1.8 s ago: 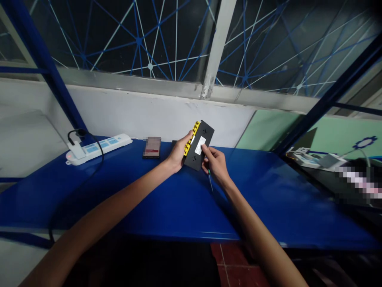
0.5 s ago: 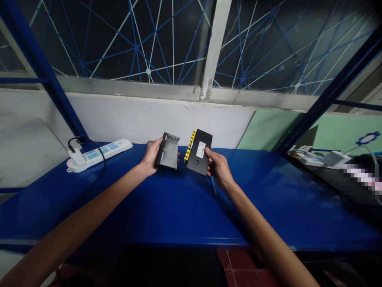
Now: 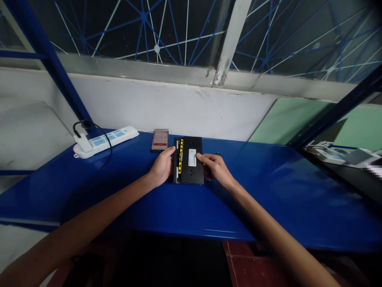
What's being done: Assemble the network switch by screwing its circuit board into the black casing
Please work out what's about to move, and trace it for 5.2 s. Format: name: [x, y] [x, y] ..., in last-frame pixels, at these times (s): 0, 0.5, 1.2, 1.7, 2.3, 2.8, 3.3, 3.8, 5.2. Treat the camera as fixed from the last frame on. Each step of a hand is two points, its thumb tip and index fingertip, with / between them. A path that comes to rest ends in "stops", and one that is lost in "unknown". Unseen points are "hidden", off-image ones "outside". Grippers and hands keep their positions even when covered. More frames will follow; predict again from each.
black switch base with circuit board and yellow ports: [191, 160] [191, 161] [193, 160] [193, 161] [191, 163] [190, 163] [189, 162] [189, 162] [188, 168]
black metal switch casing cover: [177, 161] [179, 162] [179, 162] [179, 162] [182, 163] [182, 163] [183, 163] [184, 163] [185, 168]
left hand: [177, 147]/[186, 147] [186, 154]/[186, 147] [185, 153]/[185, 146] [186, 153]/[186, 145] [187, 153]/[187, 147] [186, 153]/[188, 146] [186, 152]/[188, 147] [186, 153]/[189, 147] [190, 157]/[193, 152]
right hand: [196, 153]/[206, 167] [196, 155]/[203, 168] [198, 153]/[205, 166] [198, 154]/[205, 167] [195, 155]/[203, 169] [195, 157]/[202, 169] [194, 158]/[201, 169] [194, 159]/[201, 170] [197, 167]/[206, 180]

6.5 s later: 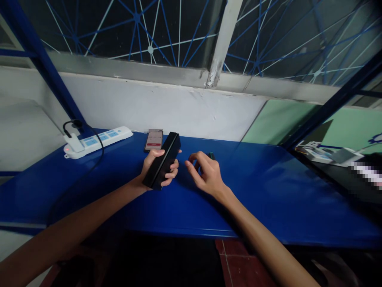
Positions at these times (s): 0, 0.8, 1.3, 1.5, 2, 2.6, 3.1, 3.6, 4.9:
black switch base with circuit board and yellow ports: [161, 160] [162, 160] [160, 165] [156, 168] [157, 171] [153, 173] stops
black metal switch casing cover: [165, 162] [162, 160] [160, 167] [156, 170] [157, 172] [153, 174] stops
green and black screwdriver: [213, 160] [213, 160] [213, 167] [213, 158] [194, 141] [195, 145] [195, 145] [196, 144] [193, 147]
left hand: [164, 150]/[182, 150] [166, 155]/[178, 144] [164, 179]/[170, 161] [159, 180]/[170, 162] [167, 182]/[172, 165] [180, 167]/[178, 163] [177, 162]/[175, 157] [175, 160]/[173, 160] [174, 160]/[172, 160]
right hand: [188, 164]/[189, 164] [209, 147]/[212, 154] [206, 159]/[215, 163] [211, 148]/[214, 155] [196, 137]/[199, 139] [195, 140]/[197, 142] [196, 138]/[199, 141] [198, 137]/[201, 139] [197, 140]/[200, 142]

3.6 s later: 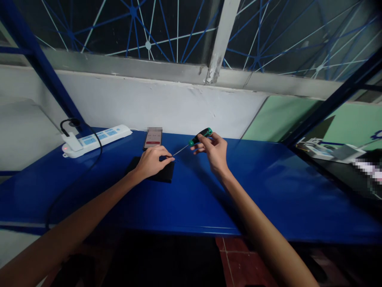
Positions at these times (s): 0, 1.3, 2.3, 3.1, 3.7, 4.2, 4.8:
black switch base with circuit board and yellow ports: [153, 171] [153, 171] [154, 171] [156, 159] [156, 160] [154, 169] [154, 170]
black metal switch casing cover: [153, 172] [153, 172] [154, 172] [158, 159] [157, 161] [154, 170] [154, 171]
green and black screwdriver: [195, 141] [192, 143] [203, 138] [201, 138] [200, 141] [200, 156] [200, 158]
left hand: [174, 158]/[172, 158] [173, 158]/[172, 159] [169, 185]/[182, 159] [169, 168]/[176, 140] [170, 169]/[177, 142] [174, 180]/[180, 152] [173, 180]/[181, 154]
right hand: [198, 134]/[200, 137] [196, 138]/[199, 139] [210, 135]/[210, 134] [208, 134]/[207, 136] [205, 134]/[209, 133] [203, 146]/[207, 157] [201, 150]/[209, 158]

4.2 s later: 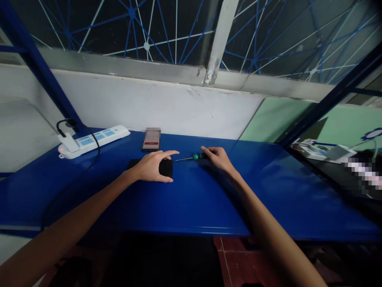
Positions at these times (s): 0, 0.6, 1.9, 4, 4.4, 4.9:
right hand: [202, 147]/[205, 158] [199, 151]/[207, 159] [200, 152]/[206, 160] [198, 155]/[203, 155] [196, 142]/[203, 151] [199, 147]/[201, 155]

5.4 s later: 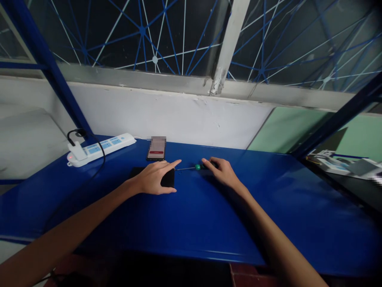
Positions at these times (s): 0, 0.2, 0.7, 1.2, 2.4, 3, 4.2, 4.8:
left hand: [176, 190]/[181, 160] [176, 190]/[181, 160] [176, 190]/[182, 160] [177, 177]/[180, 164] [175, 172]/[176, 171] [173, 170]/[174, 170] [173, 169]/[178, 159] [175, 172]/[181, 162]
right hand: [203, 160]/[208, 169] [202, 163]/[207, 163] [207, 158]/[212, 160] [209, 155]/[213, 158] [202, 159]/[208, 160] stops

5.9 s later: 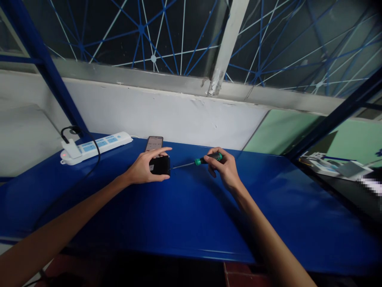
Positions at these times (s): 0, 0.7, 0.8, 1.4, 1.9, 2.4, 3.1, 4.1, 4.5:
black switch base with circuit board and yellow ports: [153, 167] [153, 168] [153, 170] [149, 176] stops
black metal switch casing cover: [154, 167] [154, 169] [154, 171] [149, 177] stops
green and black screwdriver: [200, 161] [199, 164] [198, 165] [198, 176] stops
left hand: [167, 176]/[172, 149] [168, 177]/[171, 154] [169, 180]/[172, 157] [168, 187]/[174, 165] stops
right hand: [205, 156]/[211, 158] [202, 158]/[208, 159] [201, 159]/[208, 161] [199, 172]/[206, 175] [199, 173]/[206, 177] [200, 172]/[206, 178] [199, 172]/[205, 176] [199, 176]/[203, 173] [199, 173]/[206, 176]

